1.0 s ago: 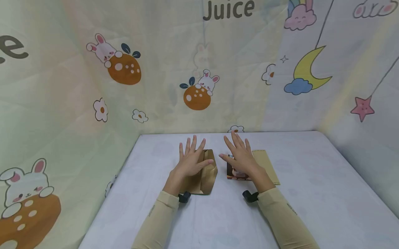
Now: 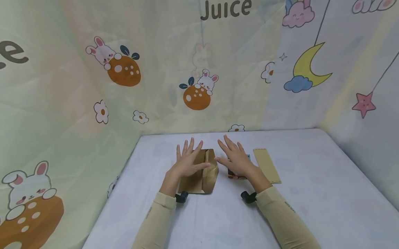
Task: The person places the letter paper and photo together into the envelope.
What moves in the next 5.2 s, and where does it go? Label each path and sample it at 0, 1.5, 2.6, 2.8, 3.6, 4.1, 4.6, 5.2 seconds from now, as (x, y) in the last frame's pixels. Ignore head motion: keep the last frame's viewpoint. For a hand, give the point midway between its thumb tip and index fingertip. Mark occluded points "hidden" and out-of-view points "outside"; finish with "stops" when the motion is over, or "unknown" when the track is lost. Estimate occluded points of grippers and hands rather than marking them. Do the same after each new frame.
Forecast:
brown kraft envelope: (201, 174) (200, 172) (200, 172) (200, 171) (200, 171) (201, 168) stops
left hand: (207, 153) (204, 176) (205, 176) (205, 173) (202, 179) (202, 176) stops
right hand: (219, 150) (211, 166) (212, 175) (212, 174) (212, 172) (215, 170) (216, 168) (224, 160)

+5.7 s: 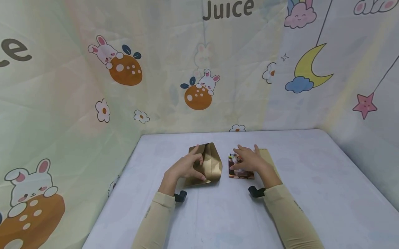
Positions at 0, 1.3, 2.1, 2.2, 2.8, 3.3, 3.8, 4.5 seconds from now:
colorful hamster photo: (241, 167) (241, 166) (240, 167) (240, 167) (239, 166) (238, 161) (236, 155) (235, 149)

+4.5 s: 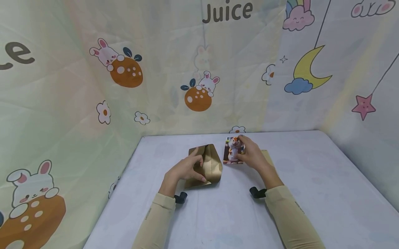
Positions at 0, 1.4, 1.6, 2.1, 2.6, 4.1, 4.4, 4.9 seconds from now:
colorful hamster photo: (234, 150) (226, 143) (225, 144) (221, 149) (219, 154) (211, 162) stops
right hand: (239, 146) (234, 144) (233, 144) (229, 148) (225, 152) (217, 160) stops

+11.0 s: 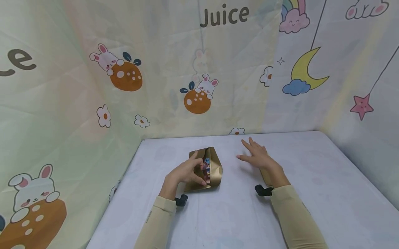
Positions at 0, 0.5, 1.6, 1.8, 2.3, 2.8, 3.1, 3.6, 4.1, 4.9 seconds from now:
folded tan letter paper: (267, 169) (267, 169) (267, 169) (267, 169) (267, 170) (265, 169) (265, 168) (264, 167) (264, 165) (260, 157)
right hand: (242, 148) (245, 151) (255, 154) (256, 154) (261, 156) (261, 156) (260, 158) (258, 157) (260, 153) (259, 148)

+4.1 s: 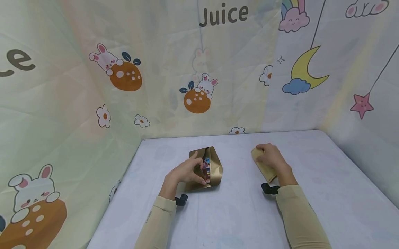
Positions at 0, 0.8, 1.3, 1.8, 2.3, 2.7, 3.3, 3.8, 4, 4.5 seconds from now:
folded tan letter paper: (264, 165) (260, 156) (254, 152) (251, 150) (250, 148) (249, 150) (250, 148) (250, 148) (249, 149) (243, 148)
right hand: (260, 153) (259, 147) (255, 145) (254, 144) (253, 144) (254, 144) (253, 143) (253, 143) (252, 143) (246, 144)

